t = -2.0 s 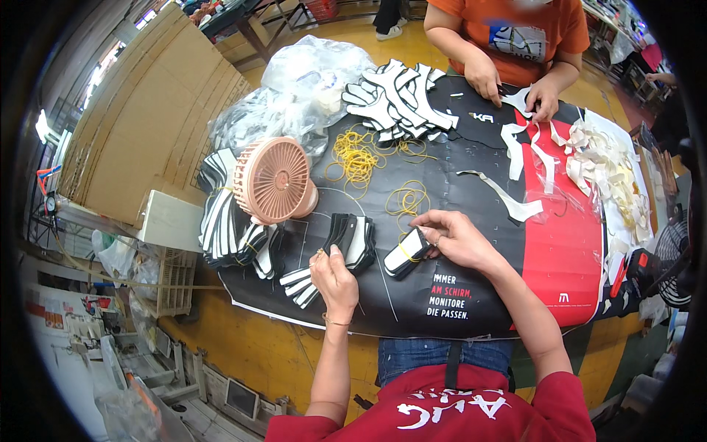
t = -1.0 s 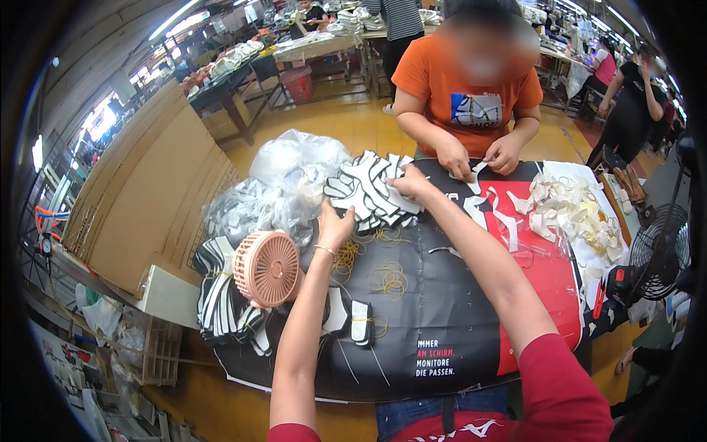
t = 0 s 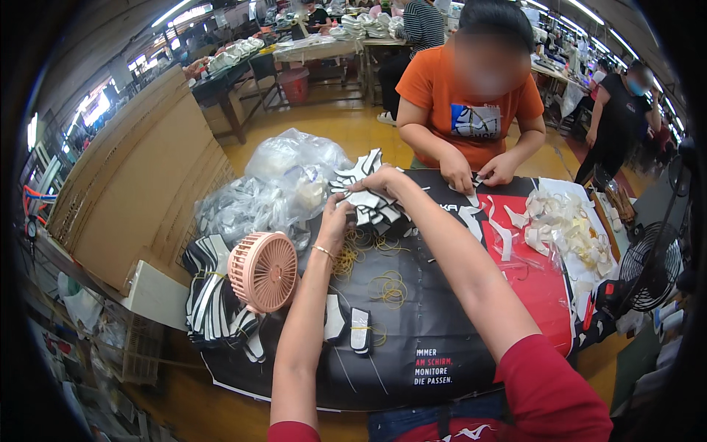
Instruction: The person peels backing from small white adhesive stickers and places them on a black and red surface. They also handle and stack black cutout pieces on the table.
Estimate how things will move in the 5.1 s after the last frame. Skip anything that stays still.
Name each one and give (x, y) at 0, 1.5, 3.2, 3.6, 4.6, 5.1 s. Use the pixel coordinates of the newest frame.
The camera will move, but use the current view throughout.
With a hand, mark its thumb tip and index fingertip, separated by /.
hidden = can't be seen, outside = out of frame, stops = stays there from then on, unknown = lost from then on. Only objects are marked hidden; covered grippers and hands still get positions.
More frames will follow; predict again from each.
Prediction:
loose pile of black-edged white cutouts: (370, 193) (483, 182) (524, 315) (536, 315) stops
black-edged white Y-shaped cutout: hidden (360, 201) (433, 332) (431, 334) (403, 316) (402, 307)
left hand: (351, 204)/(346, 193) (369, 227)/(347, 213) (444, 347)/(452, 337) (440, 337)/(451, 331) (420, 319)/(401, 303) (452, 350)/(478, 345)
right hand: (345, 190)/(363, 184) (483, 182)/(464, 180) (511, 333)/(527, 318) (506, 332)/(518, 327) (504, 353)/(519, 338) (486, 386)/(485, 367)

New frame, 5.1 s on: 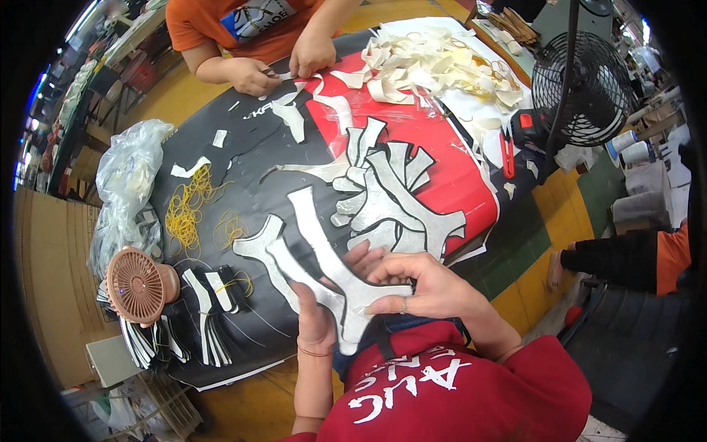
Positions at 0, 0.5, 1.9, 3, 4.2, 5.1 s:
stack of black-edged white Y-shaped cutouts: (337, 276) (326, 282) (287, 346) (329, 308) (257, 334) (317, 298)
black-edged white Y-shaped cutout: (436, 222) (434, 192) (267, 247) stops
left hand: (302, 280)/(354, 251) (333, 272)/(350, 279) (261, 330)/(285, 347) (324, 287)/(343, 287) (238, 342)/(258, 345) (293, 271)/(326, 276)
right hand: (376, 304)/(371, 276) (428, 220)/(443, 203) (328, 240)/(343, 210) (402, 224)/(422, 202) (415, 192)/(417, 191) (413, 200)/(415, 184)

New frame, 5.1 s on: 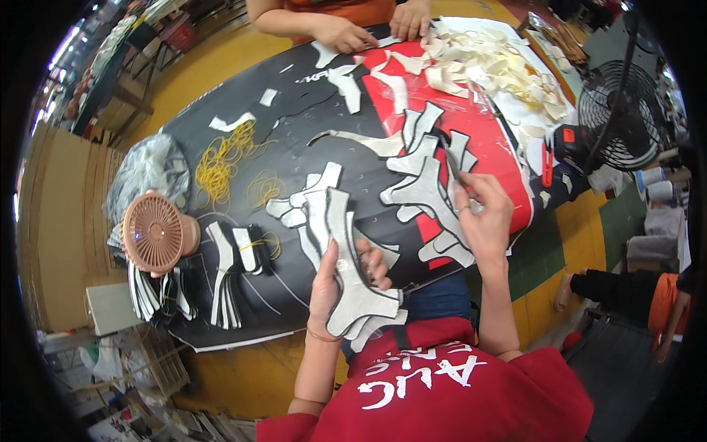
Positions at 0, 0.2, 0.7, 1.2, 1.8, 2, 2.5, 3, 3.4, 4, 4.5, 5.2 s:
stack of black-edged white Y-shaped cutouts: (349, 271) (348, 271) (296, 297) (303, 289) (308, 294) (341, 272) (380, 239) (383, 244) (382, 246) (336, 268) (268, 284) (357, 313)
black-edged white Y-shaped cutout: (455, 177) (458, 176) (333, 200) (333, 200) (333, 200) hidden hidden hidden hidden hidden hidden hidden
black-edged white Y-shaped cutout: hidden hidden (418, 161) (418, 161) (418, 161) (418, 161) (418, 161) (418, 161) (418, 161) (418, 161) (441, 149) (355, 323)
left hand: (328, 239)/(362, 249) (323, 246)/(363, 252) (265, 279)/(302, 283) (286, 269)/(308, 272) (293, 280)/(318, 281) (337, 259)/(357, 259) (394, 224)/(409, 230) (396, 244)/(399, 232) (388, 225)/(399, 228) (327, 254)/(341, 245) (256, 272)/(266, 258) (347, 251)/(407, 275)
right hand: (457, 189)/(461, 174) (459, 197)/(462, 181) (398, 212)/(420, 192) (438, 207)/(453, 188) (382, 210)/(399, 182) (443, 205)/(477, 179) (472, 192)/(477, 180) (444, 194)/(456, 169) (486, 174)/(490, 170) (432, 183)/(452, 165) (449, 172)/(457, 168) (373, 304)/(369, 293)

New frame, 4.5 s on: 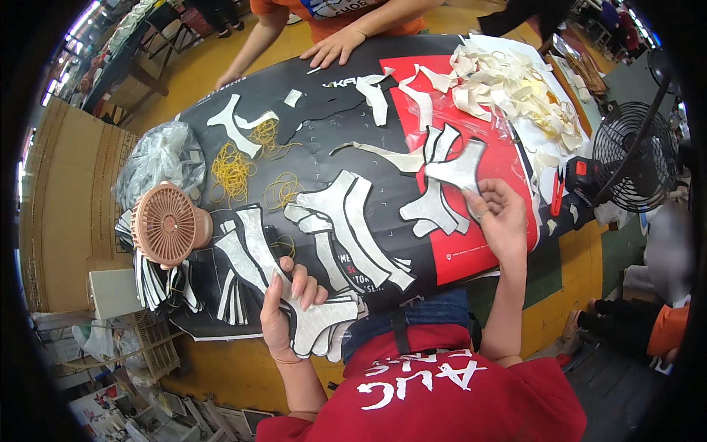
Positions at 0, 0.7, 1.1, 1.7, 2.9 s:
loose pile of black-edged white cutouts: (434, 197) (434, 197) (434, 197) (434, 197) (416, 222)
stack of black-edged white Y-shaped cutouts: (283, 287) (366, 321) (365, 311) (286, 301) (354, 259)
black-edged white Y-shaped cutout: (461, 171) (364, 332) (363, 330) (347, 197) hidden
left hand: (271, 275)/(283, 263) (361, 261)/(417, 290) (350, 265)/(400, 282) (259, 291)/(293, 274) (376, 261)/(372, 236)
right hand: (465, 194)/(473, 191) (384, 316)/(380, 304) (392, 316)/(388, 305) (352, 228)/(373, 183) (408, 234)/(437, 183)

